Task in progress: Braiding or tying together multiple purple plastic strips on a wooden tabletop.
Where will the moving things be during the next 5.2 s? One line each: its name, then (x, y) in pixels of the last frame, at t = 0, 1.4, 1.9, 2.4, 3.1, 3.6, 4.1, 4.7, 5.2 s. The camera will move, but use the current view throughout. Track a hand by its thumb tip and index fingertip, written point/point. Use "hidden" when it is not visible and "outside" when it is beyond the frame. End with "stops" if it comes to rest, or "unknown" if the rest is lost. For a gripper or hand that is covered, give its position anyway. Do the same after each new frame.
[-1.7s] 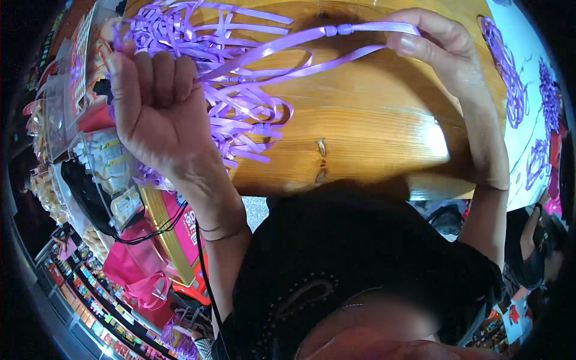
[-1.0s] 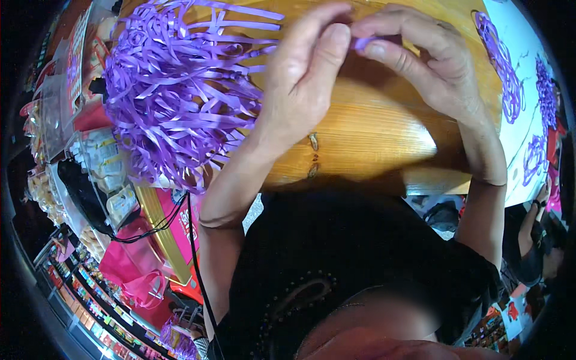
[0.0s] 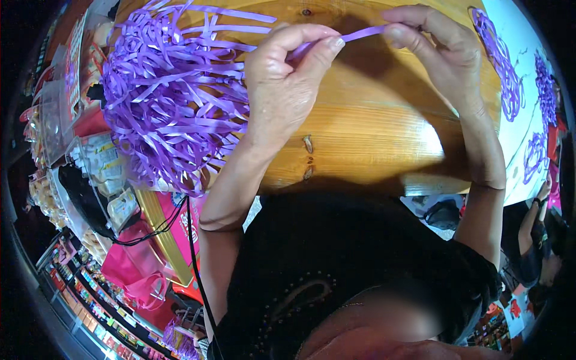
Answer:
knotted purple ribbon strip: (356, 35) (356, 46) (359, 20) (354, 27) (351, 40) (344, 40) (333, 26) stops
left hand: (336, 42)/(334, 36) (337, 43)/(333, 33) (347, 39)/(344, 29) (355, 40)/(345, 23) (347, 40)/(347, 35) (337, 37)/(333, 33) (333, 33)/(327, 25) (327, 33)/(323, 20) (328, 32)/(321, 19)
right hand: (395, 34)/(389, 18) (381, 62)/(372, 50) (388, 45)/(378, 26) (373, 43)/(371, 20) (378, 46)/(364, 24) (361, 41)/(352, 21) (357, 35)/(363, 21) (374, 38)/(359, 16) (361, 26)/outside

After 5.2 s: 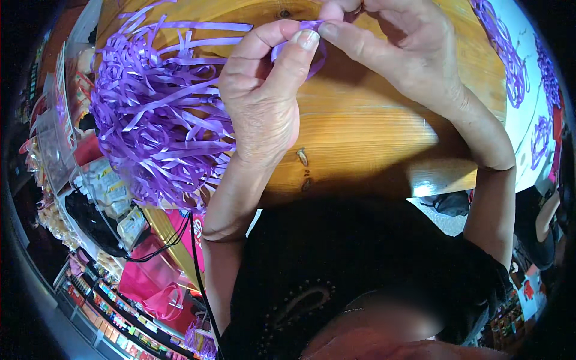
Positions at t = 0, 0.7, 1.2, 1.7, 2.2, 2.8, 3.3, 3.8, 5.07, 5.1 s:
knotted purple ribbon strip: (311, 27) (312, 33) (321, 37) (334, 39) (321, 37) (275, 21) (288, 10) (286, 5) (260, 31) (260, 31)
left hand: (307, 39)/(297, 24) (299, 39)/(306, 27) (313, 46)/(309, 31) (318, 51)/(316, 31) (315, 41)/(315, 33) (265, 36)/(270, 31) (280, 19)/(283, 21) (273, 16)/(280, 18) (239, 44)/(236, 34) (237, 44)/(234, 35)
right hand: (344, 28)/outside (346, 31)/(337, 19) (351, 39)/(350, 28) (357, 27)/(354, 21) (354, 42)/(341, 22) outside outside outside (292, 28)/(264, 13) (293, 28)/(267, 14)

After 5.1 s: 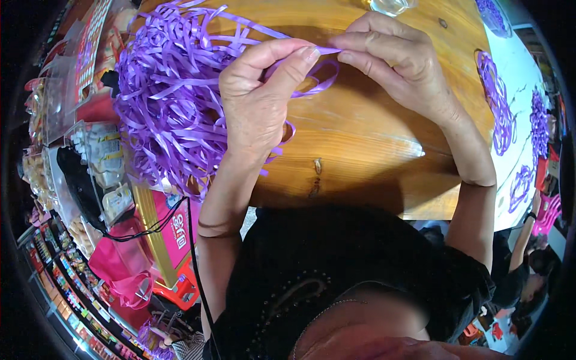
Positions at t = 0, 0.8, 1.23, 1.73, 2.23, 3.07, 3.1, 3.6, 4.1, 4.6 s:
knotted purple ribbon strip: (328, 51) (331, 34) (333, 33) (342, 39) (340, 95) (326, 52) (325, 51) (333, 51) (325, 51) (331, 54)
left hand: (309, 54)/(306, 46) (323, 41)/(319, 33) (342, 47)/(333, 34) (335, 48)/(332, 41) (325, 53)/(327, 49) (327, 56)/(322, 46) (326, 56)/(321, 46) (327, 56)/(327, 45) (313, 57)/(316, 48) (317, 59)/(321, 49)
right hand: (350, 57)/(338, 41) (351, 42)/(332, 25) (357, 45)/(343, 26) (382, 77)/(375, 57) (348, 59)/(331, 30) (352, 61)/(357, 50) (351, 61)/(355, 51) (354, 46)/(348, 49) (350, 49)/(347, 41) (357, 71)/(358, 62)

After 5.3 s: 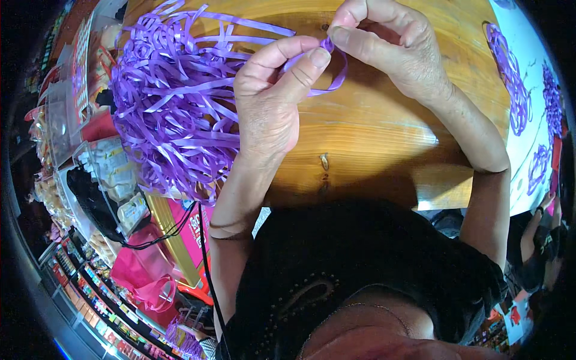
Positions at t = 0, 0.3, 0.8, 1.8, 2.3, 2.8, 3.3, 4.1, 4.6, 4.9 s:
right hand: (346, 34)/(345, 35) (381, 42)/(361, 11) (354, 57)/(339, 25) (354, 33)/(343, 28) (357, 38)/(343, 23) (359, 35)/(356, 28) (357, 41)/(336, 12) (356, 43)/(326, 11) (361, 42)/(336, 11) (354, 38)/(334, 16)

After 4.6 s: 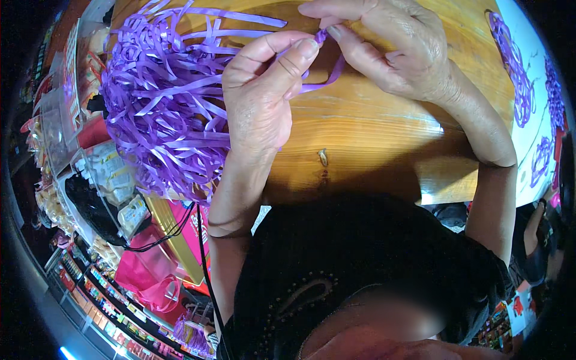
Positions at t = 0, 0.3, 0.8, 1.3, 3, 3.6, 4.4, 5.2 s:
knotted purple ribbon strip: (320, 36) (320, 34) (315, 35) (317, 36) (285, 57) (283, 111) (412, 42) (309, 40)
left hand: (309, 48)/(307, 35) (306, 46)/(304, 34) (300, 45)/(300, 35) (294, 42)/(289, 35) (251, 95)/(245, 81) (295, 116)/(288, 98) (99, 162)/(103, 151) (74, 168)/(81, 161)
right hand: (355, 30)/outside (347, 27)/(322, 3) (340, 29)/outside (357, 32)/(351, 20) unknown

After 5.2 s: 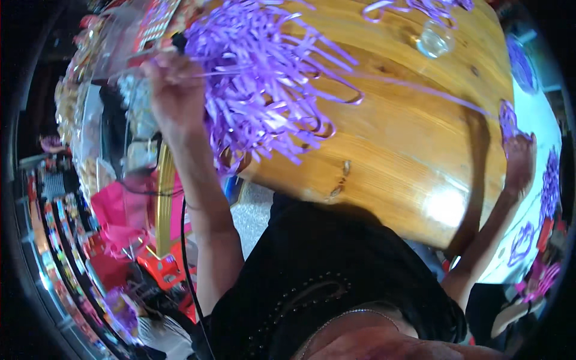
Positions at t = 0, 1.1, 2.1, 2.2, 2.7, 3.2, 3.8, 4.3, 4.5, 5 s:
knotted purple ribbon strip: (369, 77) (370, 117) (383, 88) (382, 89) (382, 96) (390, 107) (380, 97) (381, 100) stops
left hand: (146, 67)/(156, 67) (347, 84)/(349, 70) (373, 96)/(373, 81) (372, 97)/(371, 82) (368, 102)/(371, 88) (380, 111)/(381, 96) (371, 103)/(366, 91) (372, 105)/(370, 91) (377, 108)/(371, 94) (377, 108)/(371, 98)
right hand: (531, 147)/(528, 132) (407, 87)/(396, 55) (400, 104)/(396, 83) (400, 104)/(396, 83) (398, 107)/(396, 89) (400, 109)/(399, 94) (389, 110)/(384, 90) (394, 113)/(389, 94) (393, 113)/(389, 94) (385, 115)/(386, 96)

